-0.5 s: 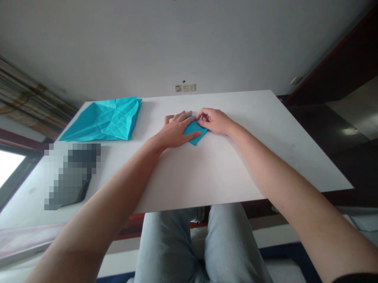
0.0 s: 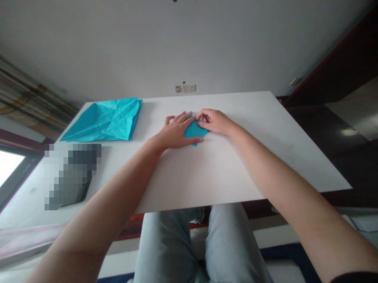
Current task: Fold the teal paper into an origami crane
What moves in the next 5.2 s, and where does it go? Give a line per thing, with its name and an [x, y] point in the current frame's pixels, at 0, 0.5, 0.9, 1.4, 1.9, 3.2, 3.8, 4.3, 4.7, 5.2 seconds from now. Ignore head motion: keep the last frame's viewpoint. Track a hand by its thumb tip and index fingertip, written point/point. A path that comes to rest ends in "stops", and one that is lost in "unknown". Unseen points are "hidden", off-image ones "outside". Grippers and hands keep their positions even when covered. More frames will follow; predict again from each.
small folded teal origami paper: [196, 131] [195, 132] [194, 130] [195, 130] [193, 130] [187, 127] [194, 132] stops
left hand: [202, 140]/[196, 117] [200, 153]/[196, 111] [194, 138]/[197, 118] [192, 138]/[200, 119] [192, 132]/[198, 122] [186, 112]/[177, 119] [200, 123]/[192, 123] [202, 128]/[197, 125] [191, 125]/[191, 124] [193, 126]/[193, 122]
right hand: [198, 125]/[197, 122] [198, 124]/[196, 122] [196, 121]/[197, 122] [194, 120]/[198, 123] [194, 121]/[198, 123] [194, 136]/[199, 126] [200, 124]/[200, 125] [202, 125]/[197, 123] stops

